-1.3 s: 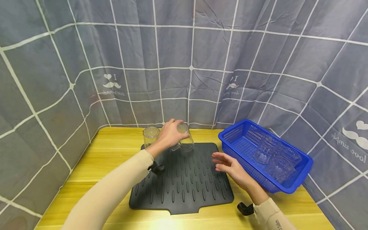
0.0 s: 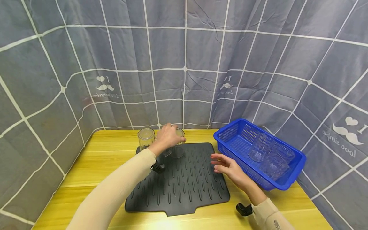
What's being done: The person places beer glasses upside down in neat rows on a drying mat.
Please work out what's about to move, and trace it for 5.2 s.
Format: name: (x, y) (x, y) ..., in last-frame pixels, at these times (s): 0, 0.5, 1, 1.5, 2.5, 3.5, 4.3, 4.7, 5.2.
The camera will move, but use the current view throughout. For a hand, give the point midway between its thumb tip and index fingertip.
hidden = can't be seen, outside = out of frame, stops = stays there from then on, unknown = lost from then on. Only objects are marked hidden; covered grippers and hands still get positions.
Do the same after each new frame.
left hand: (180, 133) (181, 134) (180, 132) (180, 134) (186, 156) (180, 164) (180, 167) (181, 169) (183, 169)
right hand: (211, 161) (212, 162) (212, 161) (211, 159) (208, 155) (218, 143) (234, 134) (243, 132) (249, 132)

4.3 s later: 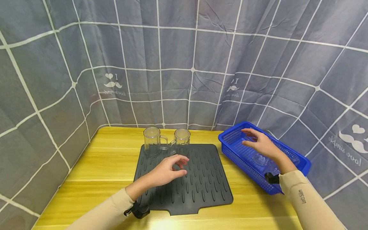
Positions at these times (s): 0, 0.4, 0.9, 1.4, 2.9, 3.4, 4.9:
clear glass beer mug: (262, 155) (262, 155) (262, 155) (262, 155) (264, 151) (259, 149) (246, 137)
left hand: (186, 166) (187, 169) (189, 169) (190, 170) (189, 170) (189, 170) (192, 171)
right hand: (240, 136) (249, 134) (254, 135) (262, 134) (262, 140) (261, 137) (256, 127)

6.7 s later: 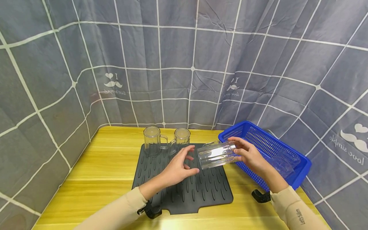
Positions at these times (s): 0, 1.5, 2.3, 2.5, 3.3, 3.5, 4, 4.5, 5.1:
clear glass beer mug: (217, 155) (213, 150) (209, 143) stops
left hand: (196, 157) (203, 147) (206, 137) (207, 135) (210, 134) stops
right hand: (229, 145) (232, 146) (232, 152) (233, 153) (233, 158) (234, 159) stops

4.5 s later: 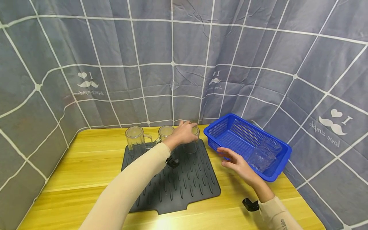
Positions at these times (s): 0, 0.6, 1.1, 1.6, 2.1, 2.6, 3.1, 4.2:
left hand: (196, 130) (196, 130) (195, 129) (194, 131) (193, 139) (189, 150) (181, 162) (176, 168)
right hand: (218, 156) (218, 156) (217, 155) (218, 153) (218, 151) (220, 150) (222, 147) (240, 140)

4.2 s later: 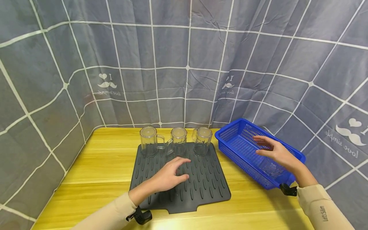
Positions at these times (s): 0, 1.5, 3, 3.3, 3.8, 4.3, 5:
clear glass beer mug: (273, 168) (273, 164) (265, 155) (262, 152) (256, 146) (243, 149) (229, 155)
left hand: (189, 168) (182, 171) stops
right hand: (253, 144) (258, 157) (263, 149) (264, 144) (261, 139) (251, 140) (239, 145)

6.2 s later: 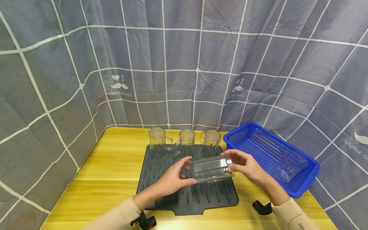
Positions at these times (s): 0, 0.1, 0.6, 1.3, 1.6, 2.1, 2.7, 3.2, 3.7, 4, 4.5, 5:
clear glass beer mug: (212, 169) (211, 169) (209, 172) (207, 172) (204, 172) (195, 172) (179, 171) (167, 168) (162, 169) (158, 168) (154, 168) (154, 168)
left hand: (193, 168) (193, 168) (194, 169) (193, 169) (191, 168) (185, 165) (174, 163) (167, 160) (163, 160) (159, 159) stops
right hand: (225, 160) (224, 161) (222, 163) (220, 166) (218, 167) (221, 167) (223, 166) (223, 167) (224, 168) (224, 167) (222, 168) (220, 170)

